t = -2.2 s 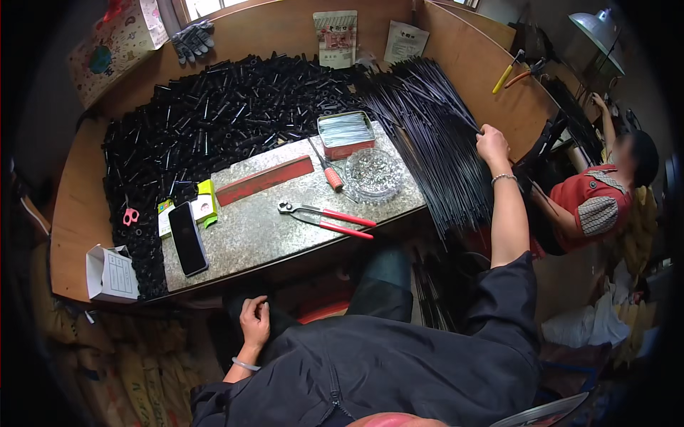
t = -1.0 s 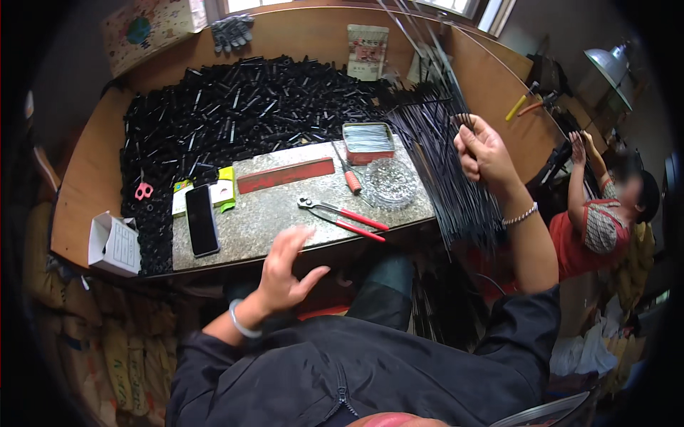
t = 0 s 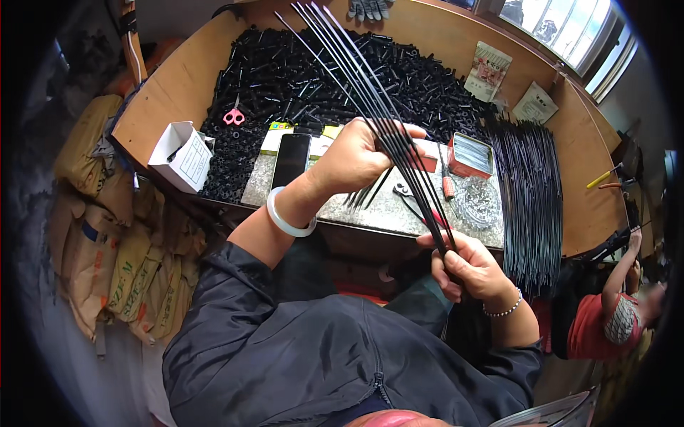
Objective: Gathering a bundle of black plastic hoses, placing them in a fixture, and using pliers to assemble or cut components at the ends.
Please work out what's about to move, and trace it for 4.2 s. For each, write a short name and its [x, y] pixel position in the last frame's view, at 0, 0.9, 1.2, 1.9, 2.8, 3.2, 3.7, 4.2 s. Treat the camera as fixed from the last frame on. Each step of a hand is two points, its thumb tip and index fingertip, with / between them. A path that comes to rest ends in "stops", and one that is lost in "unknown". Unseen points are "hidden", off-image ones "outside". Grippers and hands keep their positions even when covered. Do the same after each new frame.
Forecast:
bundle of thin black rods: [398, 149] [381, 183] [393, 189] [394, 189] [393, 192] [400, 187] [414, 192] [416, 180]
single thin black rod: hidden hidden hidden hidden hidden [517, 196] [430, 208] [434, 180]
left hand: [414, 153]/[421, 136] [399, 155]/[408, 135] [406, 159]/[420, 149] [411, 164]/[423, 154] [411, 169]/[424, 159] [421, 167]/[429, 136] [423, 173]/[432, 167] [431, 176]/[441, 164]
right hand: [446, 255]/[420, 240] [529, 220]/[539, 219] [523, 223]/[529, 223] [546, 219]/[546, 220] [520, 214]/[524, 218] [516, 207]/[511, 202] [457, 265]/[445, 251] [448, 269]/[429, 266]

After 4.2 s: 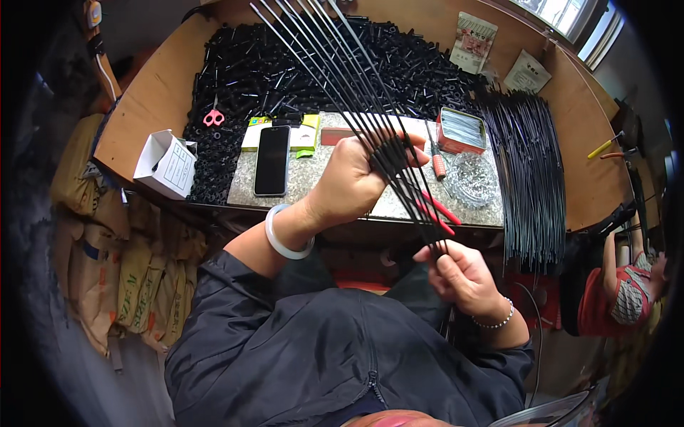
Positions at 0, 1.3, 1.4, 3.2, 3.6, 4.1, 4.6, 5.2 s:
bundle of thin black rods: [393, 162] [366, 184] stops
single thin black rod: [414, 160] hidden hidden [382, 174] [382, 174] [382, 176] [383, 174] [379, 180]
left hand: [409, 157]/[420, 142] [368, 231]/[396, 221] [368, 231]/[398, 221] [394, 117]/[387, 115] [397, 115]/[387, 119] [395, 112]/[387, 118] [378, 114]/[377, 116] [336, 227]/[356, 197]
right hand: [437, 258]/[417, 255] [436, 220]/[450, 206] [439, 220]/[452, 207] [381, 161]/[383, 166] [381, 159]/[383, 165] [381, 160]/[382, 165] [382, 160]/[381, 163] [378, 163]/[383, 157]

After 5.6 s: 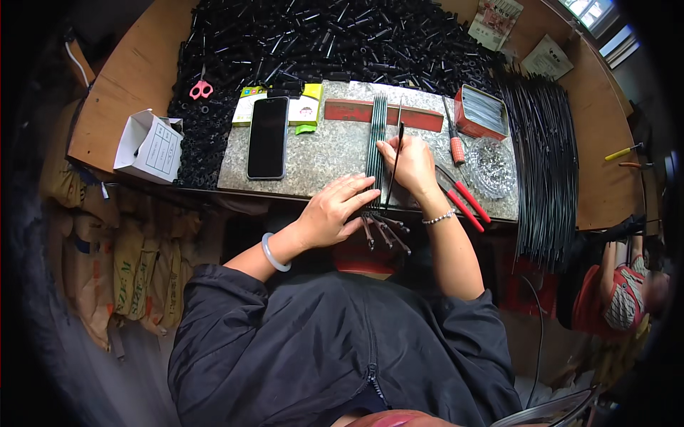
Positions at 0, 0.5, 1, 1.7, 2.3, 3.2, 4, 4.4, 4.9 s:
bundle of thin black rods: [374, 169] [374, 162] [378, 164] [370, 169] [377, 171] [377, 183] stops
single thin black rod: [395, 160] [401, 173] [458, 159] [588, 190] [410, 153] hidden hidden hidden hidden
thin metal wire: hidden hidden hidden hidden hidden hidden [421, 105] [395, 103] [394, 103]
left hand: [361, 220]/[377, 192] [375, 227]/[381, 168] [385, 226]/[407, 195] [376, 214]/[405, 200] [386, 223]/[398, 170] [375, 212]/[412, 215] [377, 208]/[411, 212] [383, 213]/[412, 213] [384, 215]/[412, 213]
right hand: [379, 145]/[389, 150] [384, 139]/[388, 149] [499, 95]/[485, 99] [607, 159]/[599, 137] [403, 131]/[407, 120] [484, 115]/[489, 112] [437, 105]/[437, 103] [405, 104]/[408, 102] [405, 105]/[406, 102]

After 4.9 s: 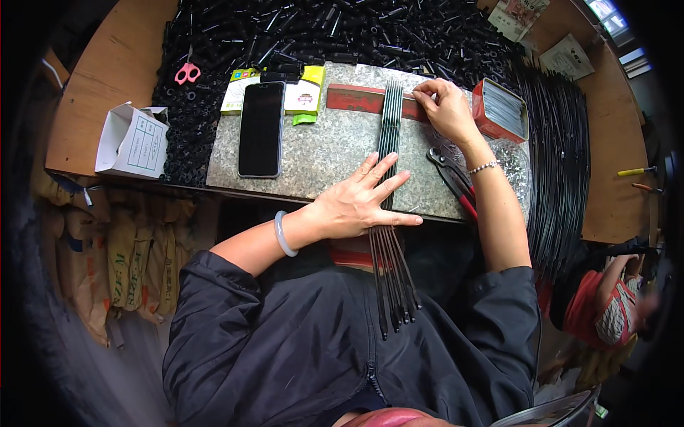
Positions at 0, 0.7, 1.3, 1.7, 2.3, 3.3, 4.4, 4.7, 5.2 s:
thin metal wire: hidden hidden hidden hidden hidden [410, 88] [402, 90] [398, 91] [395, 89]
left hand: [390, 218]/[421, 218] [383, 213]/[422, 220] [381, 212]/[423, 220] [383, 209]/[425, 218] [379, 206]/[424, 217] [384, 211]/[425, 213] stops
right hand: [418, 94]/[420, 91] [411, 92]/[414, 89] [411, 92]/[406, 87] [405, 87]/[399, 78] [501, 107]/[503, 106] [418, 86]/[423, 88] [410, 86]/[413, 88] [409, 87]/[409, 86] [403, 76]/[401, 68]

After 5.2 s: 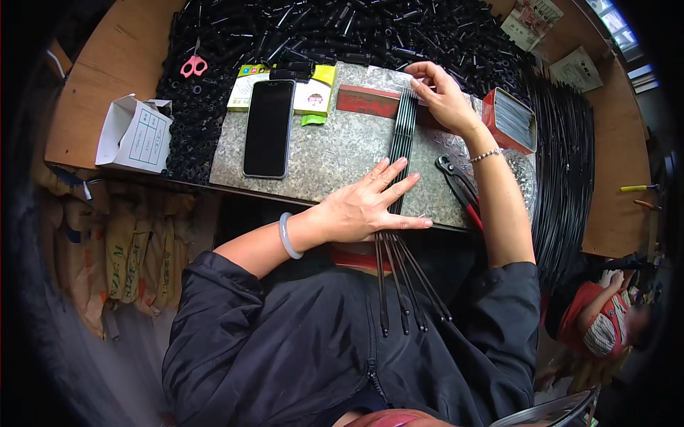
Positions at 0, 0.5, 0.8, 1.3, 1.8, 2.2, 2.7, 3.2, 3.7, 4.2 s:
bundle of thin black rods: [395, 196] [394, 195] [412, 213] [411, 225] [409, 223] [412, 221] [408, 215] [408, 211] [396, 186] [491, 304]
thin metal wire: hidden hidden hidden [458, 320] [466, 307] [458, 304] [440, 306] [416, 313] [413, 239] hidden
left hand: [388, 218]/[433, 222] [391, 248]/[429, 216] [415, 296]/[458, 244] [424, 292]/[461, 276] [424, 289]/[446, 278] [426, 289]/[447, 277] [427, 295]/[441, 277] [423, 292]/[429, 270] [357, 223]/[414, 172] [423, 271]/[430, 239]
right hand: [415, 81]/[413, 73] [508, 114]/[510, 111] [527, 116]/[530, 117] [462, 318]/[475, 321] [472, 310]/[486, 313] [469, 302]/[481, 309] [446, 316]/[466, 306] [418, 329]/[436, 309] [383, 277]/[401, 220] [554, 330]/[531, 325]

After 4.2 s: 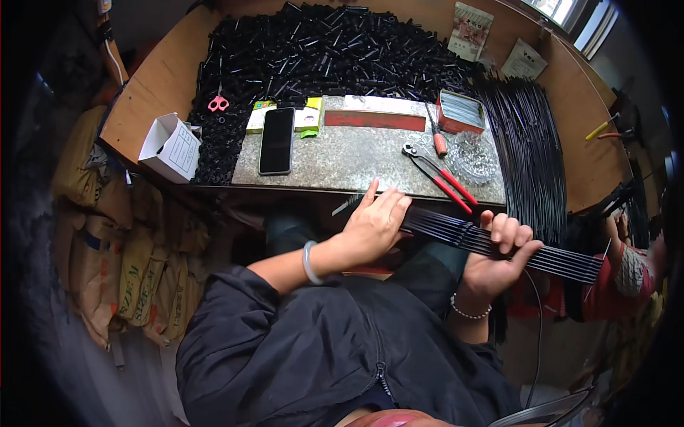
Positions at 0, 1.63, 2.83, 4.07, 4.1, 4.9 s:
bundle of thin black rods: [470, 237] [410, 205] [386, 272] [378, 254] [379, 253] [383, 263]
thin metal wire: hidden hidden [367, 195] [384, 196] [385, 196] [399, 199]
thin metal wire: hidden hidden [365, 200] [386, 201] [387, 200] [400, 206]
left hand: [407, 231]/[405, 200] [317, 228]/[331, 230] [365, 256]/[390, 205] [352, 92]/[337, 95] [355, 91]/[343, 89] [397, 82]/[389, 75]
right hand: [540, 240]/[514, 242] [365, 237]/[359, 234] [383, 219]/[366, 230] [376, 207]/[363, 217] [377, 207]/[364, 217] [389, 214]/[376, 220]

